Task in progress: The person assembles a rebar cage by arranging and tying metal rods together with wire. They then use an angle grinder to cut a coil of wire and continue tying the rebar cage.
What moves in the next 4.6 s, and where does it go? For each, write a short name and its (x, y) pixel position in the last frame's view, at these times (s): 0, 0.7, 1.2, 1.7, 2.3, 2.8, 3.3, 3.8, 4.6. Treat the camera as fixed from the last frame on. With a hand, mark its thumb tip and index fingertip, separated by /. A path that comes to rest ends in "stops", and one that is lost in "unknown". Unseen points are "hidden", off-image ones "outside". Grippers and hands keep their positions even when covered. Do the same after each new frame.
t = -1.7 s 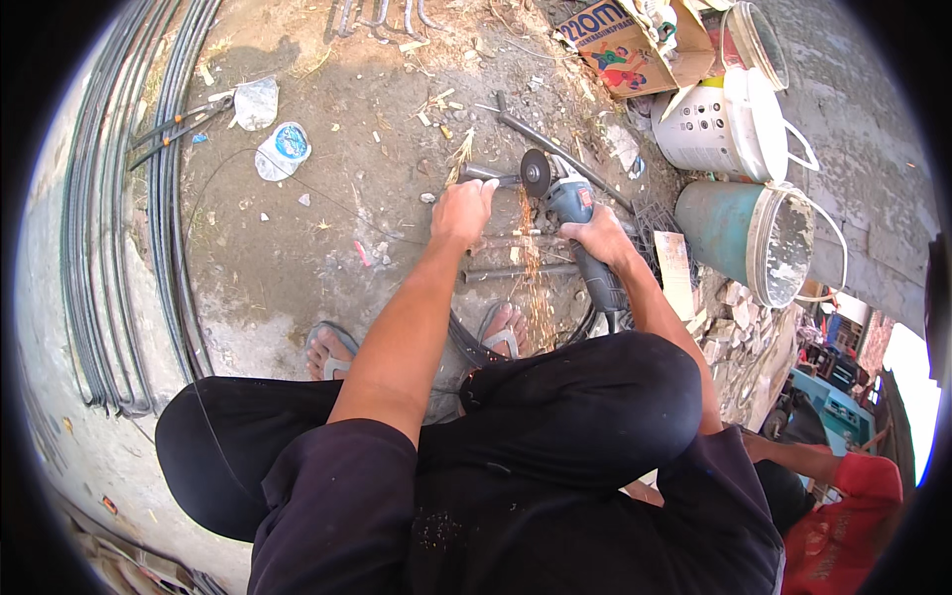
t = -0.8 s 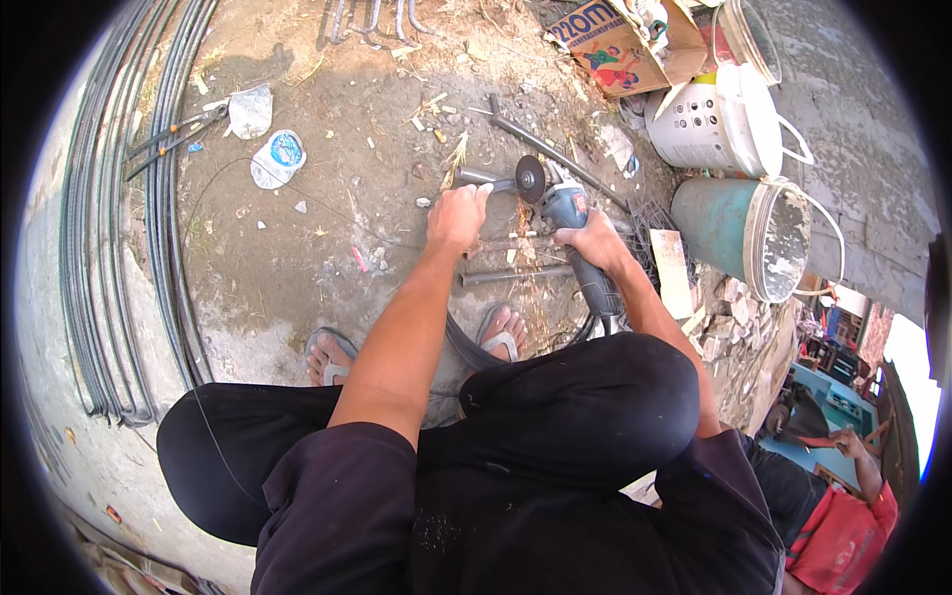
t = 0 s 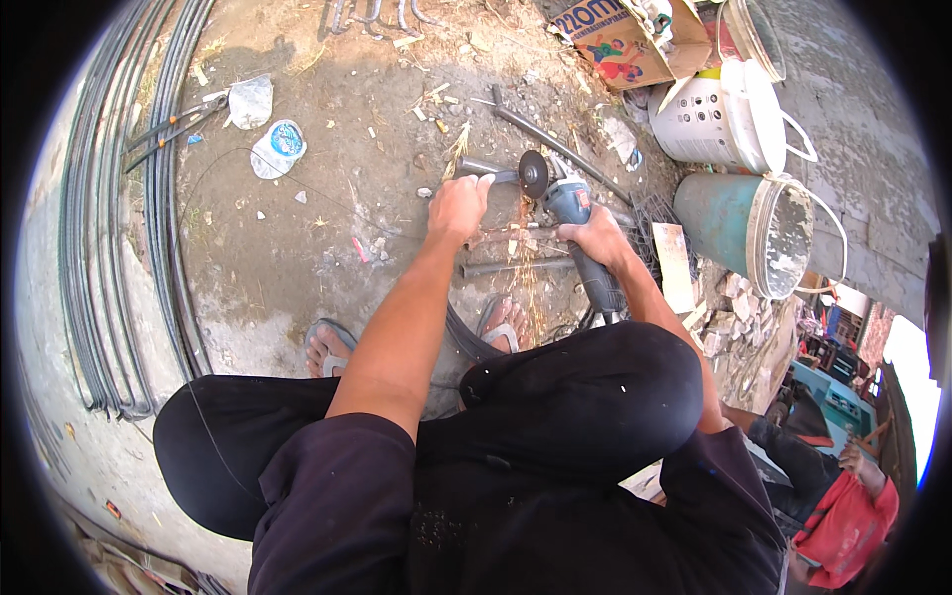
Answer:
blue angle grinder: (577, 226) (575, 233) (573, 230) (599, 210) (672, 259) (645, 271) (653, 356) (595, 383) (604, 359)
bundle of black tie wire: (473, 345) (472, 347) (471, 347) (472, 346) (522, 285) (522, 285) (522, 285) (457, 268) (535, 274)
left hand: (489, 176)/(477, 192) (489, 176)/(477, 191) (490, 176)/(477, 192) (484, 175)/(473, 193) (615, 266)/(584, 250) (578, 323)/(577, 289) (531, 226)/(497, 209) (456, 243)/(409, 239) (508, 140)/(479, 187)
right hand: (561, 231)/(578, 221) (562, 234)/(583, 223) (561, 236)/(582, 226) (587, 219)/(593, 214) (669, 253)/(630, 235) (610, 260)/(614, 257) (614, 353)/(620, 342) (562, 391)/(578, 383) (572, 372)/(596, 362)

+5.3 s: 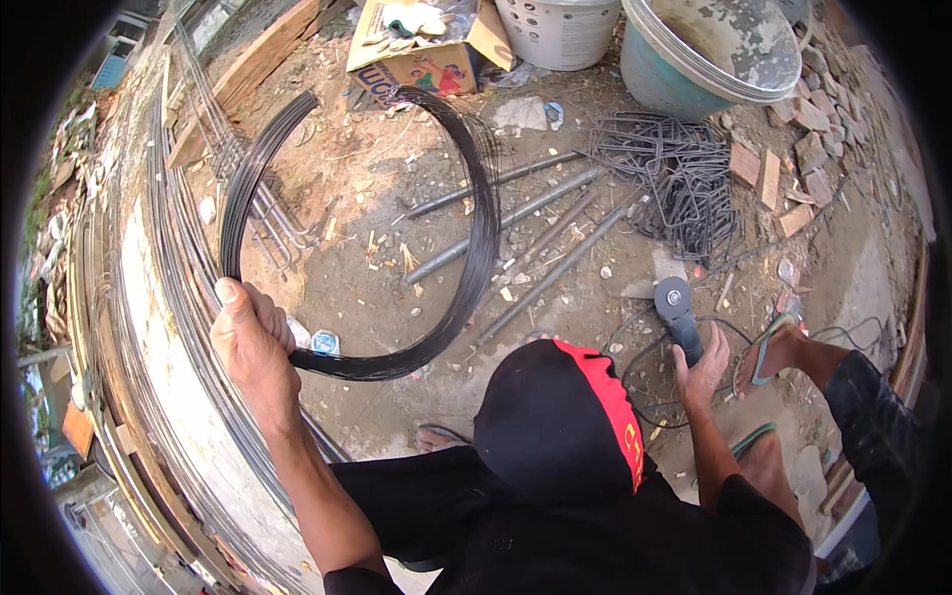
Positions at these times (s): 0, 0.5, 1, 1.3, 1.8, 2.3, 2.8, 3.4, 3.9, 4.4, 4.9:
blue angle grinder: (681, 323) (674, 334) (665, 347) (659, 356) (659, 356) (659, 356) (659, 356) hidden hidden hidden hidden
bundle of black tie wire: (372, 367) (287, 441) (261, 474) (245, 515) (306, 436) (271, 459) (218, 380) hidden hidden hidden hidden
left hand: (223, 280)/(259, 327) (154, 373)/(209, 406) (137, 443)/(171, 469) (180, 447)/(209, 471) (239, 458)/(256, 476) (202, 359)/(219, 379) (199, 331)/(219, 318) (203, 536)/(83, 407) (174, 407)/(152, 319) (191, 364)/(186, 330) (139, 533)/(124, 512)
right hand: (677, 350)/(715, 324) (381, 159)/(446, 52) (392, 82)/(404, 106) (514, 29)/(524, 66) (525, 75)/(532, 104) (264, 44)/(296, 57) unknown

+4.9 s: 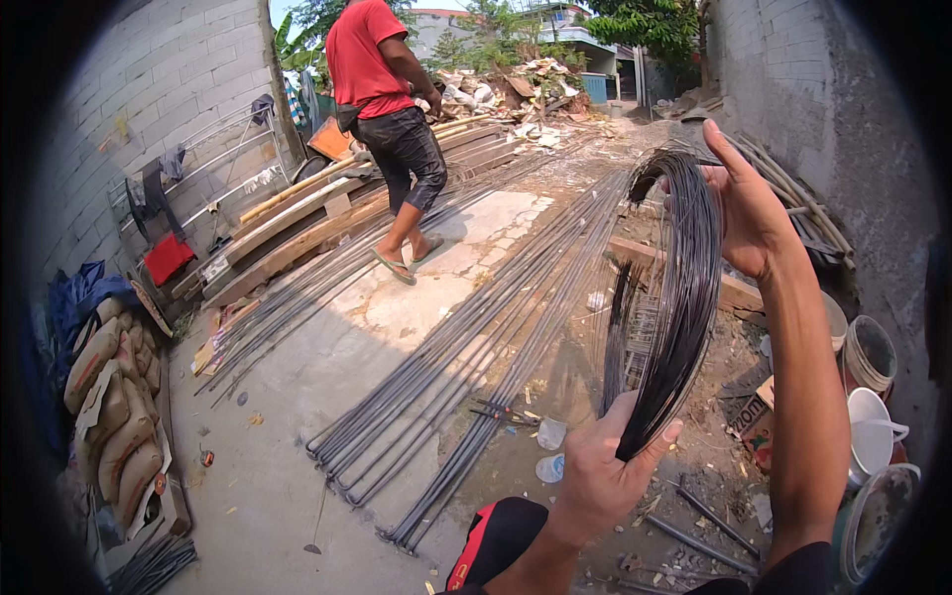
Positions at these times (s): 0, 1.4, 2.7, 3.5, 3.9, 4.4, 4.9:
bundle of black tie wire: (684, 312) (580, 460) (503, 429) (569, 398) (629, 370) (697, 299) (716, 211)
left hand: (677, 420)/(661, 390) (603, 343)/(612, 347) (488, 332)/(509, 346) (650, 299)/(629, 349) (734, 284)/(701, 310) (661, 360)/(645, 353) (483, 258)/(465, 262)
right hand: (694, 135)/(667, 174) (635, 411)/(638, 413) (860, 317)/(846, 312) (728, 276)/(718, 267) (827, 277)/(818, 273) (851, 287)/(840, 281) (819, 278)/(798, 287)

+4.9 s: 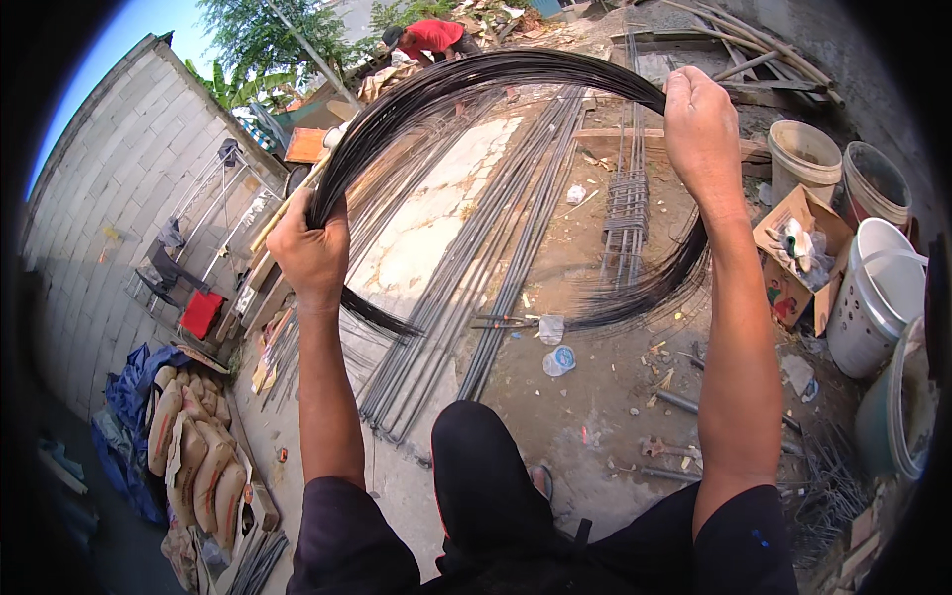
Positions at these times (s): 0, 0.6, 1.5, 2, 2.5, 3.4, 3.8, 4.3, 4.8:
bundle of black tie wire: (476, 70) (427, 185) (450, 189) (470, 194) (419, 185) (445, 163) (408, 123) (412, 202) (434, 177)
left hand: (333, 198)/(325, 205) (271, 299)/(272, 306) (460, 218)/(462, 200) (460, 236)/(457, 260) (410, 170)/(404, 212) (453, 330)/(455, 317) (333, 233)/(344, 249) (416, 228)/(414, 251) (399, 273)/(405, 272)
right hand: (675, 71)/(669, 94) (577, 136)/(582, 149) (620, 105)/(609, 114) (642, 100)/(636, 101) unknown

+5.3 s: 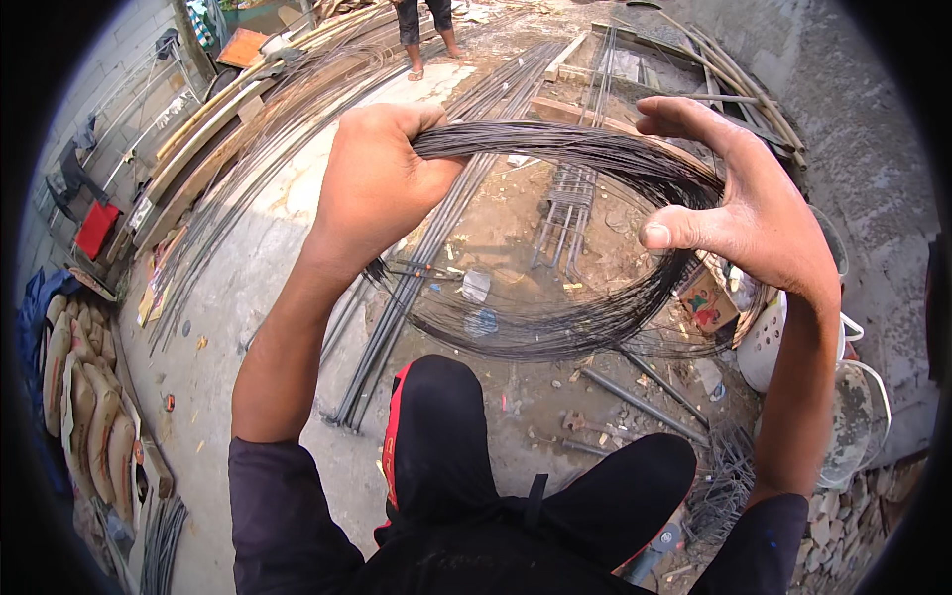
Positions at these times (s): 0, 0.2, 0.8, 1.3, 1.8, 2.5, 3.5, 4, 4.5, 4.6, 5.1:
bundle of black tie wire: (550, 141) (539, 165) (539, 219) (529, 292) (562, 247) (443, 318) (308, 321) (141, 189) hidden hidden hidden
left hand: (459, 146)/(443, 147) (465, 150)/(438, 149) (520, 95)/(469, 104) (369, 37)/(339, 85) (269, 303)/(266, 267) (281, 162)/(316, 227) (129, 206)/(143, 242) unknown
right hand: (641, 234)/(661, 111) (571, 211)/(605, 204) (536, 301)/(541, 328) (585, 386)/(586, 365) (579, 306)/(564, 297) (474, 347)/(490, 357) (449, 368)/(443, 359) (427, 324)/(458, 357) unknown

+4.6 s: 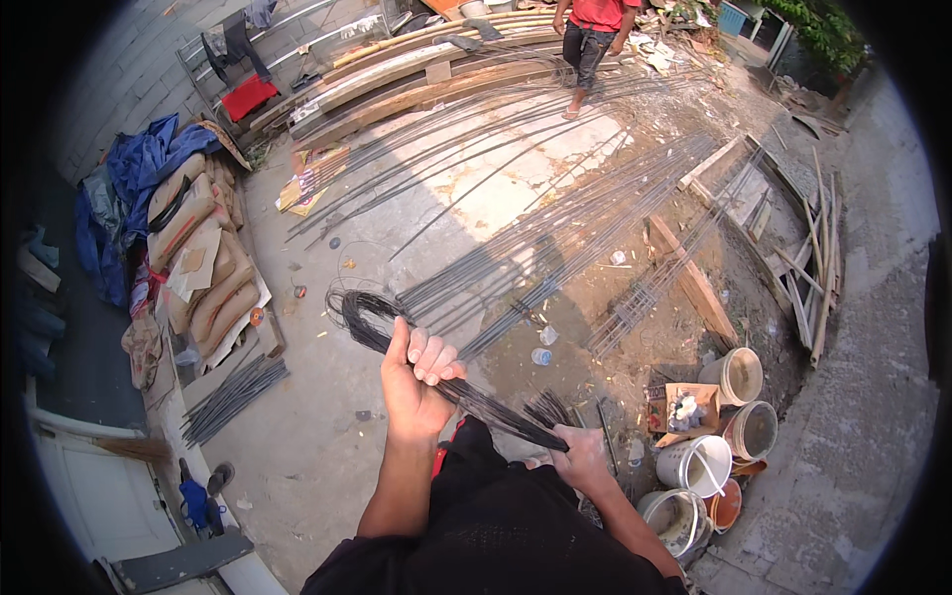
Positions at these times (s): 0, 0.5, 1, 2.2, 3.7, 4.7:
bundle of black tie wire: (469, 399) (441, 367) (363, 357) (369, 326) (337, 391) (417, 300)
left hand: (400, 316)/(416, 352) (357, 264)/(365, 322) (277, 278)/(286, 317) (387, 304)/(407, 319) (278, 380)/(291, 370) (444, 277)/(451, 291)
right hand: (546, 447)/(549, 443) (500, 383)/(509, 396) (469, 380)/(477, 386) (504, 317)/(499, 313) (542, 311)/(541, 326) (460, 265)/(472, 269)

